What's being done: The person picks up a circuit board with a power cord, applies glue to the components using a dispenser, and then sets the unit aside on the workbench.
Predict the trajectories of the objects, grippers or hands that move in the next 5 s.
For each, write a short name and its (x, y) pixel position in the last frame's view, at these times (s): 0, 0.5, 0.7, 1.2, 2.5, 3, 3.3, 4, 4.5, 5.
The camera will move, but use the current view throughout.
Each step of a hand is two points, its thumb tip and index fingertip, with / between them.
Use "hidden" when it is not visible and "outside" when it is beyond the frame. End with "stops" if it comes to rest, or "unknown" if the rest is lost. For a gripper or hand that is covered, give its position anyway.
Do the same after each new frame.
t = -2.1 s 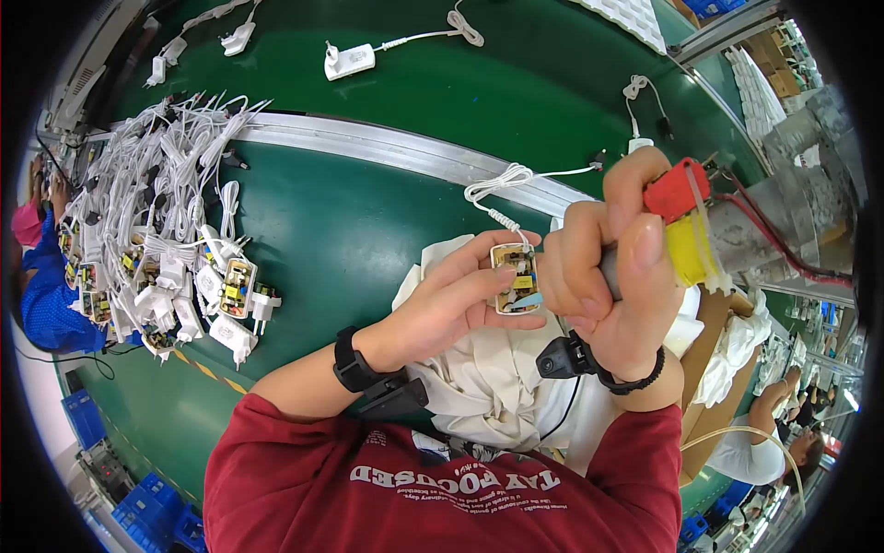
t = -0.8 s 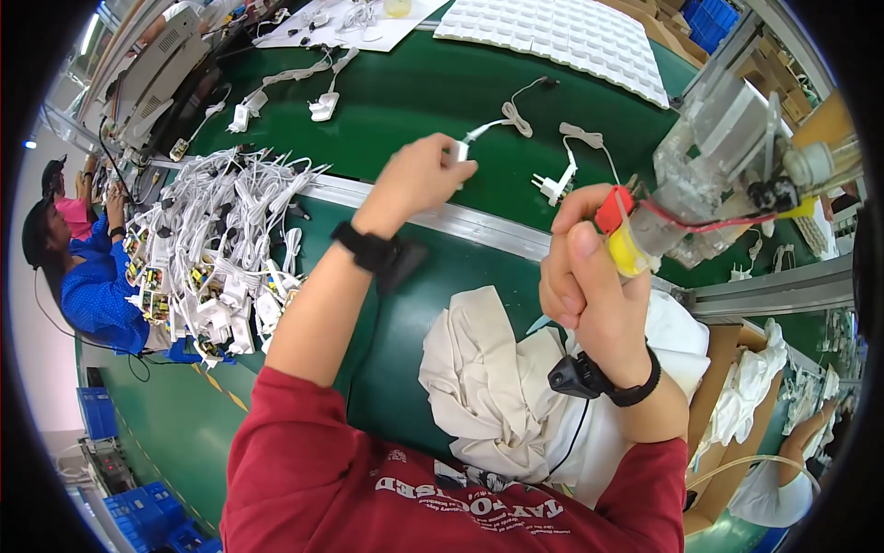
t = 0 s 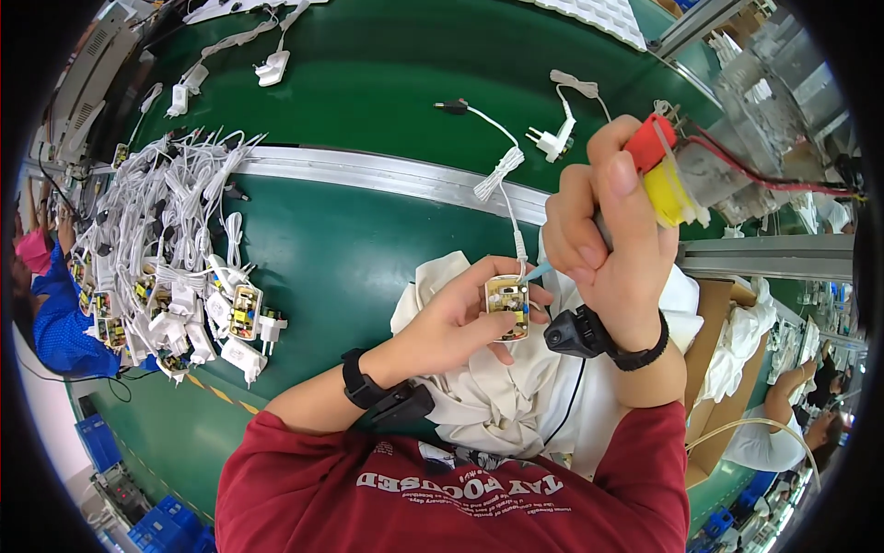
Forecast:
glue dispenser with red switch and blue nozzle: (668, 194) (678, 207) (665, 220) (670, 222) (661, 214) (654, 201) (680, 187) (671, 183) (669, 192) (668, 222)
white corded adapter with exposed circuit board: (507, 307) (496, 292) (487, 284) (490, 284) hidden (721, 221) stops
white corded adapter with exposed circuit board: (272, 68) (272, 68) (272, 68) (272, 68) (272, 68) (368, 50) (463, 157) (506, 306) (503, 306) (485, 286)
left hand: (513, 318)/(532, 270) (502, 295)/(519, 256) (492, 282)/(512, 245) (493, 278)/(514, 245) (569, 121)/(562, 84) (387, 72)/(367, 63) (441, 137)/(462, 133) (516, 314)/(533, 270) (514, 320)/(534, 273) (493, 285)/(514, 251)
right hand: (617, 148)/(588, 164) (631, 160)/(596, 170) (619, 172)/(587, 190) (633, 175)/(584, 178) (615, 175)/(580, 180) (605, 157)/(576, 163) (635, 141)/(607, 148) (625, 140)/(601, 159) (631, 145)/(597, 167) (643, 167)/(596, 192)

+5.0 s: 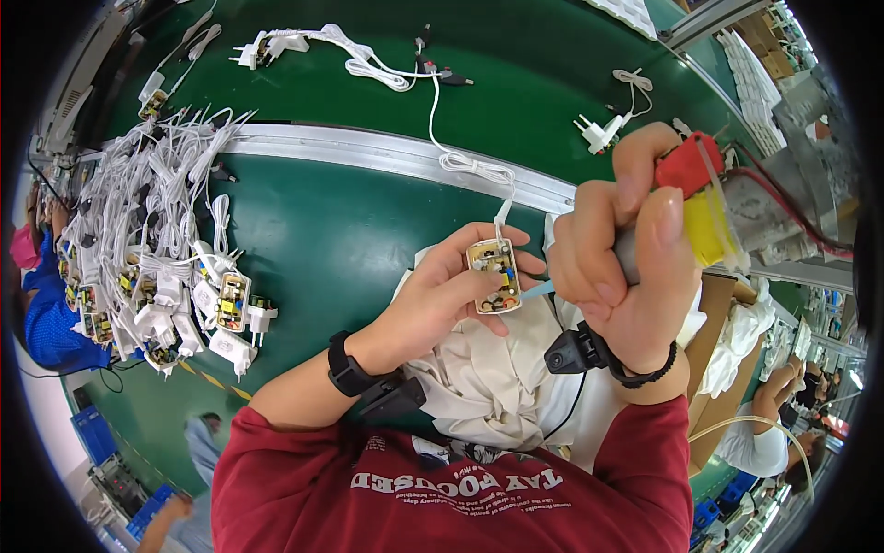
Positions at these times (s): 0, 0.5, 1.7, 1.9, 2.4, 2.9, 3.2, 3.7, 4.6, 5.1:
glue dispenser with red switch and blue nozzle: (709, 227) (719, 229) (714, 212) (712, 206) (705, 197) (731, 171) (717, 179) (726, 182) (707, 223) (693, 226)
white corded adapter with exposed circuit board: (493, 276) (497, 276) (751, 115) hidden hidden hidden hidden hidden hidden hidden
white corded adapter with exposed circuit board: (254, 51) (254, 51) (254, 51) (254, 51) (333, 9) (528, 284) (525, 289) (516, 283) (511, 266) (518, 271)
left hand: (500, 274)/(522, 238) (502, 272)/(528, 237) (647, 120)/(654, 77) (596, 147)/(605, 114) (356, 35)/(339, 32) (529, 278)/(537, 244) (535, 299)/(545, 251) (524, 286)/(537, 245) (504, 253)/(528, 228) (508, 253)/(535, 230)
right hand: (690, 166)/(630, 185) (697, 179)/(619, 161) (689, 153)/(616, 144) (675, 146)/(622, 141) (648, 147)/(614, 143) (692, 109)/(644, 109) (666, 134)/(640, 139) (673, 134)/(639, 131) (677, 164)/(616, 170) (633, 197)/(610, 181)

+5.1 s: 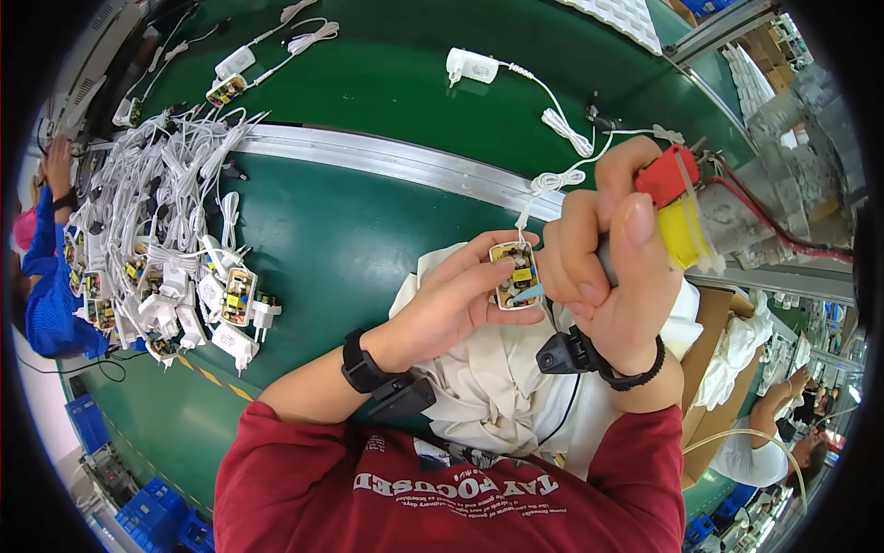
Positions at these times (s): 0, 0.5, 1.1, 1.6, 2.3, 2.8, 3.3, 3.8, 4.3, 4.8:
glue dispenser with red switch and blue nozzle: (682, 232) (695, 229) (694, 218) (703, 207) (742, 184) (720, 184) (725, 186) (708, 216) (697, 230) (688, 231)
white corded adapter with exposed circuit board: (517, 275) (589, 182) hidden hidden hidden hidden hidden hidden hidden hidden
white corded adapter with exposed circuit board: (472, 66) (472, 66) (472, 66) (457, 113) (498, 270) (521, 295) (523, 295) (503, 270) (511, 270) (514, 273)
left hand: (508, 260)/(536, 239) (583, 189)/(597, 174) (618, 141)/(622, 123) (463, 76)/(462, 90) (516, 241)/(528, 242) (533, 305)/(551, 261) (532, 308)/(554, 262) (509, 271)/(530, 238) (512, 268)/(537, 237) (512, 269)/(540, 238)
right hand: (624, 204)/(605, 190) (662, 190)/(609, 171) (657, 169)/(618, 156) (655, 158)/(623, 153) (716, 132)/(648, 116) (700, 133)/(637, 136) (702, 133)/(645, 141) (688, 150)/(633, 176) (676, 166)/(618, 191) (663, 178)/(601, 183)

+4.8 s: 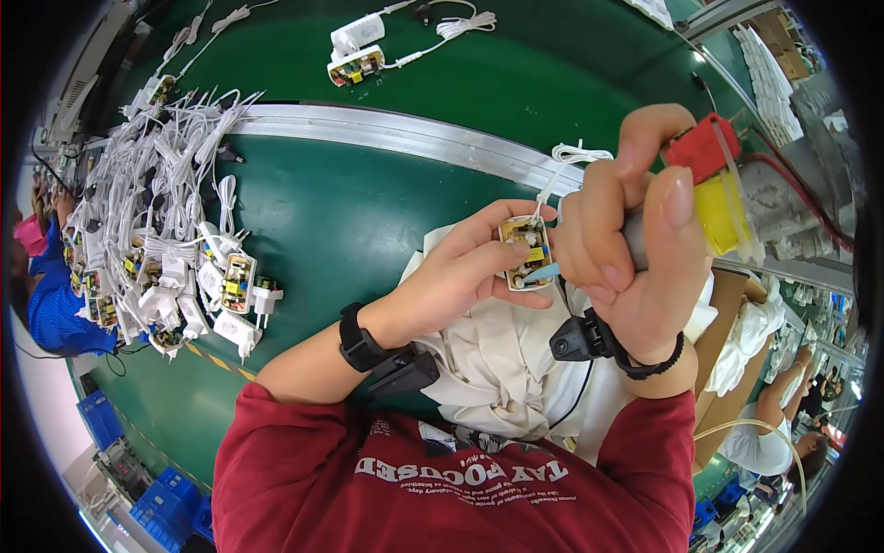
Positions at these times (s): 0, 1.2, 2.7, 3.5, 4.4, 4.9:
glue dispenser with red switch and blue nozzle: (721, 213) (716, 198) hidden (724, 190) (739, 191) (736, 184)
white corded adapter with exposed circuit board: (528, 253) (622, 127) hidden hidden hidden hidden
white corded adapter with exposed circuit board: (356, 66) (425, 46) (531, 287) stops
left hand: (523, 247)/(552, 213) (407, 65)/(407, 47) (537, 286)/(551, 255) (535, 286)/(548, 254) (530, 273)/(550, 242) (528, 285)/(552, 248)
right hand: (696, 152)/(624, 154) (659, 152)/(632, 141) unknown

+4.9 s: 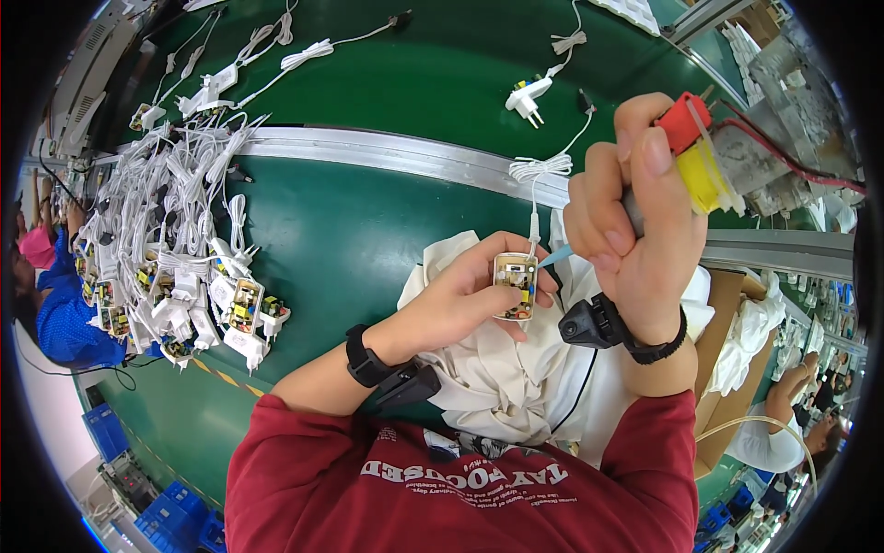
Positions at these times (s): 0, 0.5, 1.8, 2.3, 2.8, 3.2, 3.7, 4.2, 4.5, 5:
glue dispenser with red switch and blue nozzle: (702, 177) (696, 177) (678, 220) (676, 214) (670, 218) (696, 231) (705, 217) (714, 176) (717, 153) (709, 170)
white corded adapter with exposed circuit board: (514, 286) (517, 290) (515, 266) (514, 265) (507, 233) hidden hidden hidden hidden hidden
white corded adapter with exposed circuit board: (528, 95) (528, 95) (528, 95) (528, 95) hidden hidden hidden (494, 222) (525, 282) (526, 288)
left hand: (522, 292)/(544, 256) (524, 300)/(545, 259) (507, 249)/(536, 230) (508, 246)/(538, 230) (524, 211)/(542, 193) (752, 117)/(763, 98) (645, 158)/(643, 135) (507, 196)/(512, 203) (534, 284)/(548, 250) (532, 299)/(551, 255)
right hand: (645, 136)/(622, 138) (632, 141)/(616, 144) (606, 193)/(595, 176) (610, 188)/(597, 175) (610, 183)/(584, 164) (684, 150)/(643, 133) (705, 119)/(670, 115) unknown

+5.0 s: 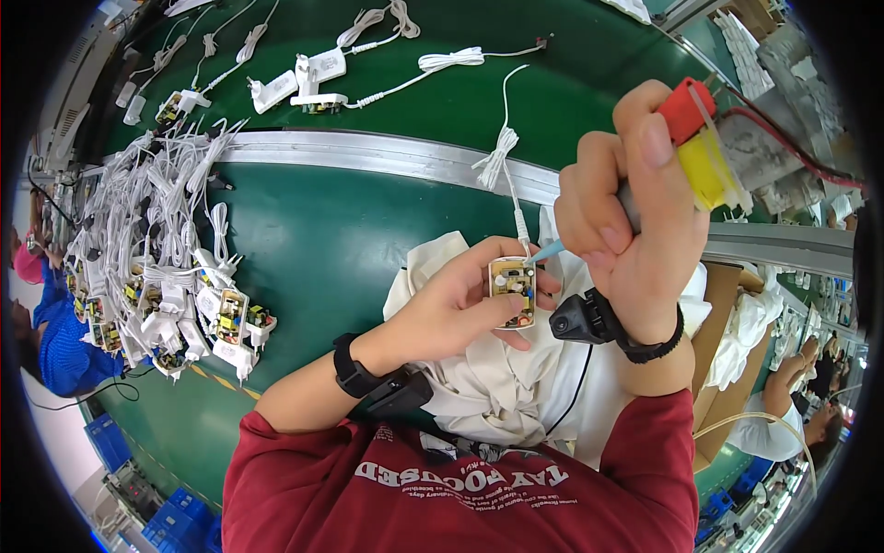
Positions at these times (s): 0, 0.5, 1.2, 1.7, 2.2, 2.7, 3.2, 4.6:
glue dispenser with red switch and blue nozzle: (709, 169) (707, 201) (690, 226) (712, 204) (708, 200) (711, 183) (729, 142) (723, 190)
white corded adapter with exposed circuit board: (512, 292) (488, 264) (500, 273) (505, 268) hidden hidden hidden hidden
white corded adapter with exposed circuit board: (319, 102) (319, 102) (319, 102) (319, 102) (319, 102) (460, 112) (525, 288) (484, 267)
left hand: (520, 302)/(539, 256) (494, 261)/(515, 227) (495, 249)/(531, 232) (518, 243)/(537, 227) (624, 165)/(628, 132) (454, 123)/(445, 114) (529, 286)/(545, 246) (505, 254)/(525, 222)
right hand: (658, 107)/(610, 127) (668, 123)/(612, 149) (668, 182)/(592, 184) (684, 138)/(593, 139) (671, 137)/(602, 141) (667, 116)/(606, 122) (693, 78)/(634, 90) (690, 113)/(632, 143)

